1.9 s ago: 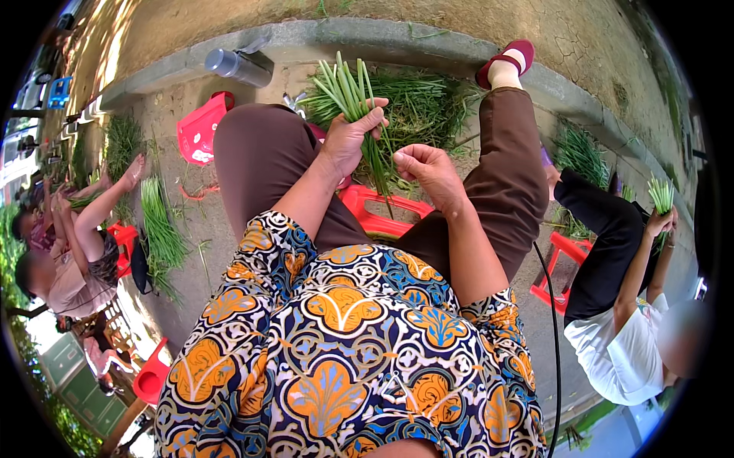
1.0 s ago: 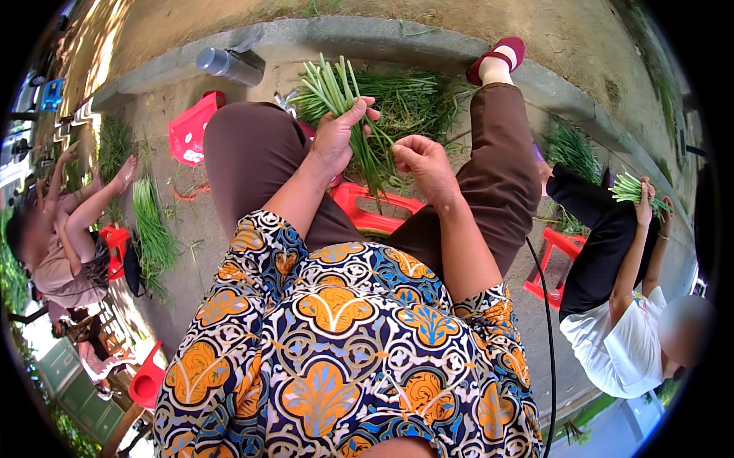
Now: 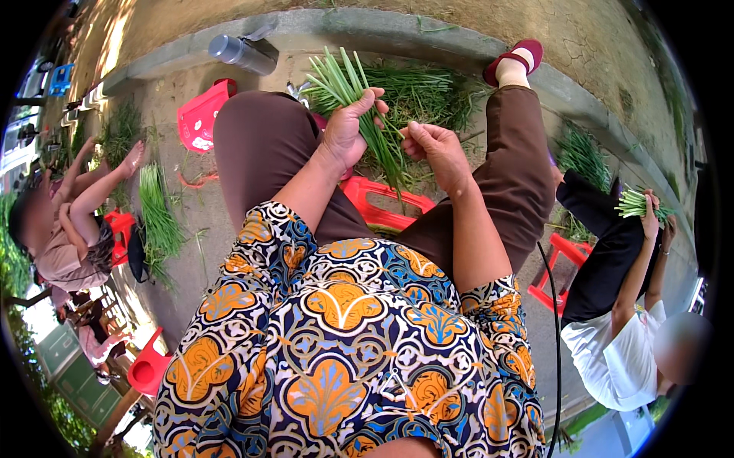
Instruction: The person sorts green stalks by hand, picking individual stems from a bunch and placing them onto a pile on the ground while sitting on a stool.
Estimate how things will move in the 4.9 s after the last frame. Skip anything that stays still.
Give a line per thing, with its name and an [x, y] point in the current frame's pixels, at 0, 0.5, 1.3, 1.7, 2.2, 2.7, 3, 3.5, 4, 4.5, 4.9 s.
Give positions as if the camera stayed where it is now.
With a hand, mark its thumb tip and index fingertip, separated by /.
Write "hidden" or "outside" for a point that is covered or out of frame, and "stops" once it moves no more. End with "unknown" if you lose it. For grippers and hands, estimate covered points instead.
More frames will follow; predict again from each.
bunch of green chive stalks: [364, 111] [367, 114] [358, 117] [361, 118] [372, 118] [377, 120] [378, 122] [363, 118] [356, 118] [381, 114] [372, 110]
left hand: [368, 90]/[380, 94] [372, 93]/[385, 98] [356, 88]/[368, 91] [361, 89]/[375, 92] [379, 97]/[391, 103] [391, 107]/[402, 112] [388, 104]/[399, 111] [351, 83]/[359, 87] [353, 85]/[359, 98] [379, 86]/[396, 88] [345, 71]/[360, 86]
right hand: [411, 124]/[403, 134] [404, 130]/[400, 142] [428, 116]/[426, 103] [436, 114]/[432, 111] [403, 124]/[398, 134] [398, 137]/[401, 134] [398, 136]/[399, 138] [432, 115]/[430, 117] [379, 142]/[391, 118] [398, 130]/[385, 145] [423, 107]/[386, 134]

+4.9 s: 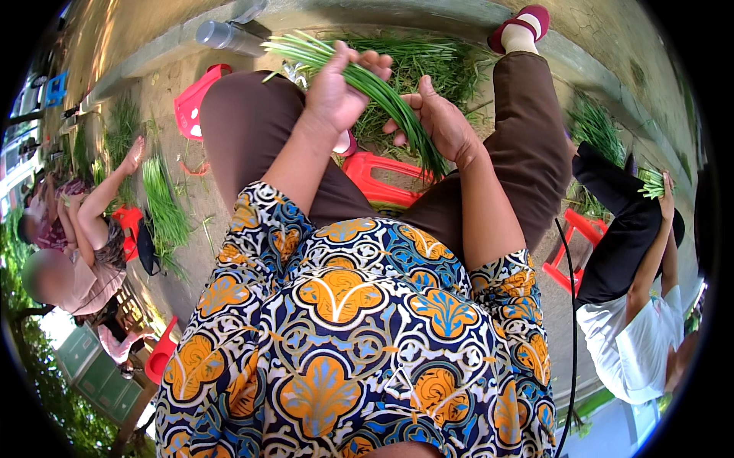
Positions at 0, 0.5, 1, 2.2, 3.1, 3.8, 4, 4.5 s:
bunch of green chive stalks: [369, 82] [337, 60] [368, 82] [308, 57] [309, 46] [317, 42] [318, 41] [323, 45]
left hand: [338, 43]/[354, 57] [280, 21]/[294, 21] [363, 42]/[369, 44] [280, 7]/[292, 7] [259, 15]/[267, 15] [295, 5]/[302, 6] [300, 3]/[305, 5] [306, 6]/[315, 6]
right hand: [425, 76]/[387, 107] [421, 94]/[411, 90] [409, 87]/[392, 94] [425, 92]/[422, 96] [448, 79]/[448, 76] [402, 93]/[405, 92] [405, 92]/[407, 95] [426, 79]/[424, 82]

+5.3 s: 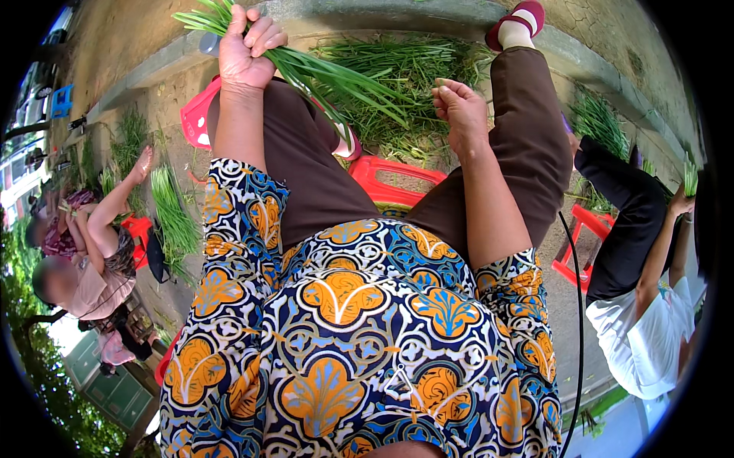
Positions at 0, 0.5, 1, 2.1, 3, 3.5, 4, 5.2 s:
bunch of green chive stalks: [290, 62] [278, 78] [279, 80] [282, 78] [277, 79] stops
left hand: [239, 6]/[251, 20] [231, 12]/[237, 42] [235, 10]/[243, 41] [229, 14]/[239, 43] [221, 15]/[232, 45] [221, 14]/[232, 43] [225, 11]/[236, 40] [217, 14]/[230, 40]
right hand: [440, 85]/[436, 83] [430, 92]/[429, 98] [407, 127]/[403, 121] [398, 125]/[399, 130] [422, 111]/[416, 109] [396, 133]/[394, 124] [392, 132]/[394, 134] [419, 106]/[421, 105]

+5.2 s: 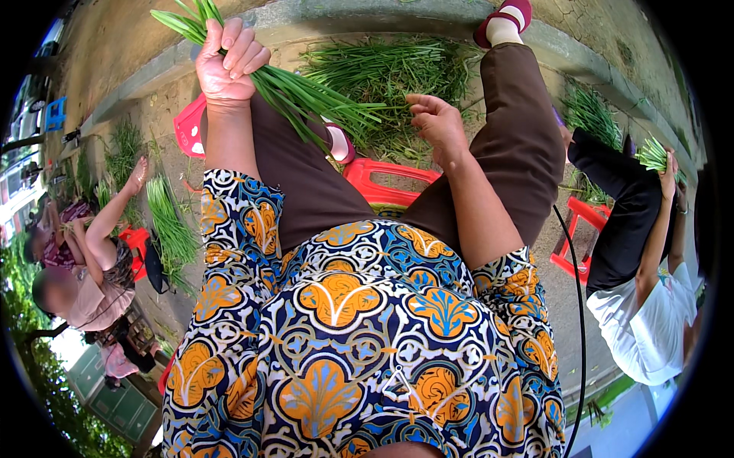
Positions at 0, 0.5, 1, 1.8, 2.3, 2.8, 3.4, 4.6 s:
left hand: [208, 22]/[221, 47] [217, 21]/[226, 46] [217, 18]/[229, 44] [222, 17]/[234, 44] [213, 20]/[224, 47] [216, 20]/[226, 47] [231, 12]/[238, 42] [211, 18]/[224, 44]
right hand: [411, 105]/[412, 104] [391, 127]/[383, 123] [381, 127]/[378, 130] [395, 118]/[400, 121] [400, 110]/[401, 112] [384, 129]/[376, 125] [375, 125]/[374, 129] [412, 100]/[411, 97]

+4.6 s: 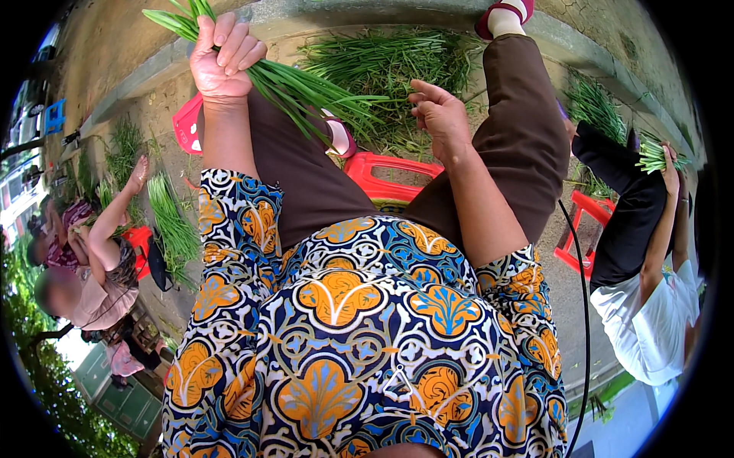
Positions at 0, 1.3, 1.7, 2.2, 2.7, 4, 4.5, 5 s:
bunch of green chive stalks: [263, 73] [263, 72] [264, 71] [268, 71] [271, 72] [270, 71] [271, 71] [275, 63]
right hand: [413, 93]/[412, 90] [407, 109]/[404, 111] [410, 110]/[405, 104] [389, 107]/[388, 104] [392, 110]/[391, 114] [383, 108]/[382, 107] [382, 112]/[384, 112] [406, 99]/[405, 105]

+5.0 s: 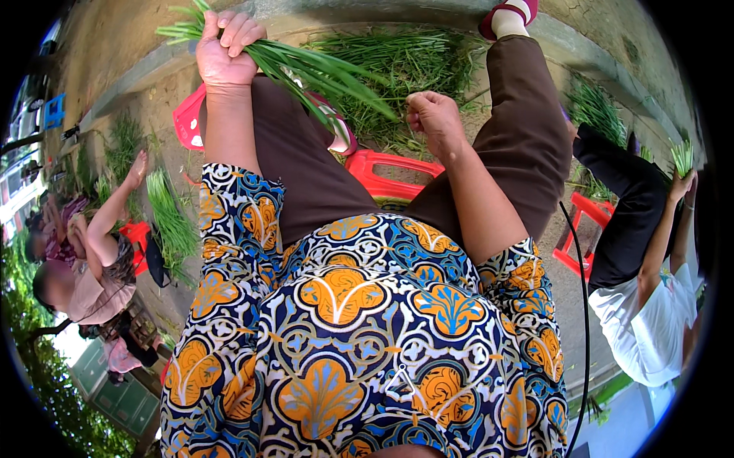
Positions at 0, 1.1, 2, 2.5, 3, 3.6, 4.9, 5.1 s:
bunch of green chive stalks: [276, 58] [301, 47] [294, 55] [297, 54] [300, 53] [304, 53] [290, 64] [284, 65]
left hand: [211, 9]/[220, 27] outside/[262, 10] [232, 6]/[242, 19] [240, 6]/[249, 19] unknown
right hand: [407, 97]/[405, 103] [384, 95]/[386, 91] [418, 75]/[418, 72] [397, 86]/[398, 79] [405, 93]/[405, 88] [396, 92]/[396, 85] [430, 79]/[427, 77] [417, 84]/[415, 78]

